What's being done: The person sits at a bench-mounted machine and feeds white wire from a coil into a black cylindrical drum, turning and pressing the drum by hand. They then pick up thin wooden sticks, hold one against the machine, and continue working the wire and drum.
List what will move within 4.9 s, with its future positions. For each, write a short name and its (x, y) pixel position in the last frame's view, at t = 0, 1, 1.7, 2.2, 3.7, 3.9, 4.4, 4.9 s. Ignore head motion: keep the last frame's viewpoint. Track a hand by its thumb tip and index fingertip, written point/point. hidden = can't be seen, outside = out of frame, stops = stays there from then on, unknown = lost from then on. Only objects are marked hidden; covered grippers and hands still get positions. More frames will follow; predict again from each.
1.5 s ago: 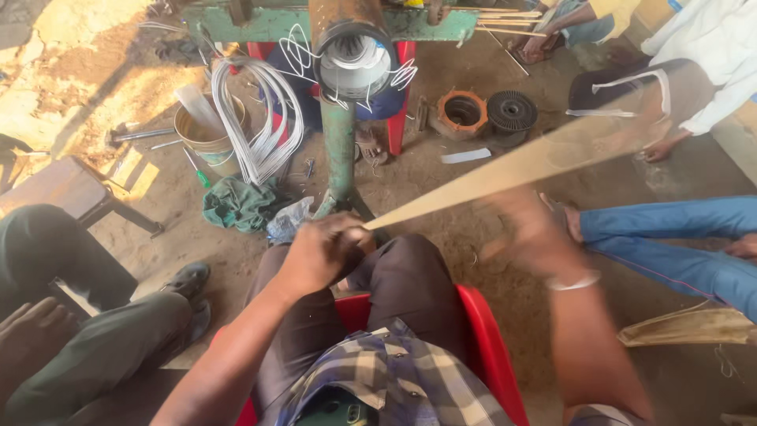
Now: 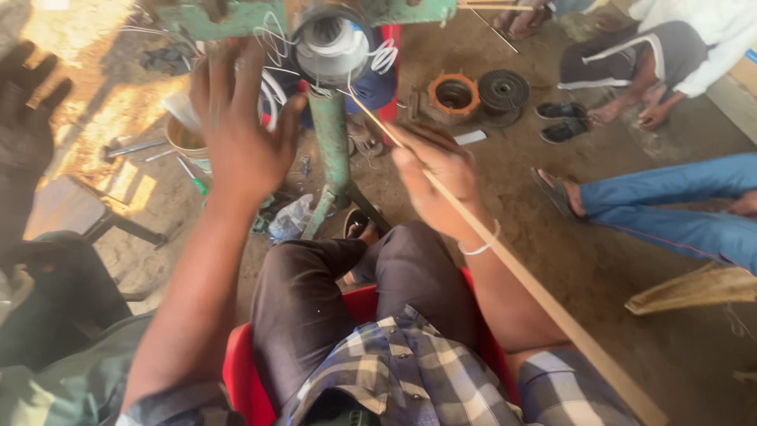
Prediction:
long thin wooden stick: (491, 243) (405, 226) (344, 254) (324, 238) (536, 191) (576, 124) (509, 152) (435, 177)
left hand: (296, 107)/(269, 62) (318, 53)/outside (313, 52)/outside (312, 56)/outside (343, 65)/(333, 34) (335, 91)/(320, 50) (321, 90)/(316, 53) (346, 109)/(352, 62)
right hand: (402, 156)/(397, 130) (340, 94)/(340, 60) (325, 79)/(330, 43) (321, 64)/(328, 32) (442, 148)/(422, 151) (450, 138)/(440, 154) (420, 186)/(413, 205) (382, 221)/(377, 231)

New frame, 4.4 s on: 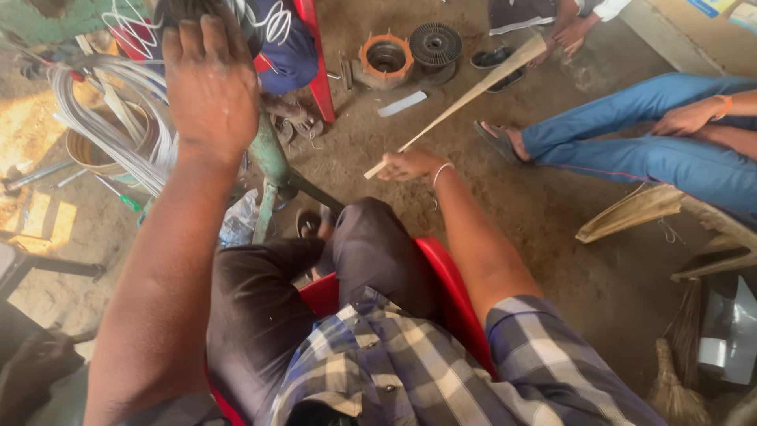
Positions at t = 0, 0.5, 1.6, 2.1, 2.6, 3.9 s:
long thin wooden stick: (459, 104) (387, 144) (383, 148) (384, 141) outside outside
left hand: (232, 62)/(214, 16) (265, 81)/(257, 20) (332, 144)/(334, 132) (309, 158)/(306, 151) (314, 151)/(310, 138) (307, 168)/(304, 155)
right hand: (373, 157)/(370, 178) (339, 202)/(336, 213) (460, 156)/(469, 154) (473, 121)/(503, 94) outside outside

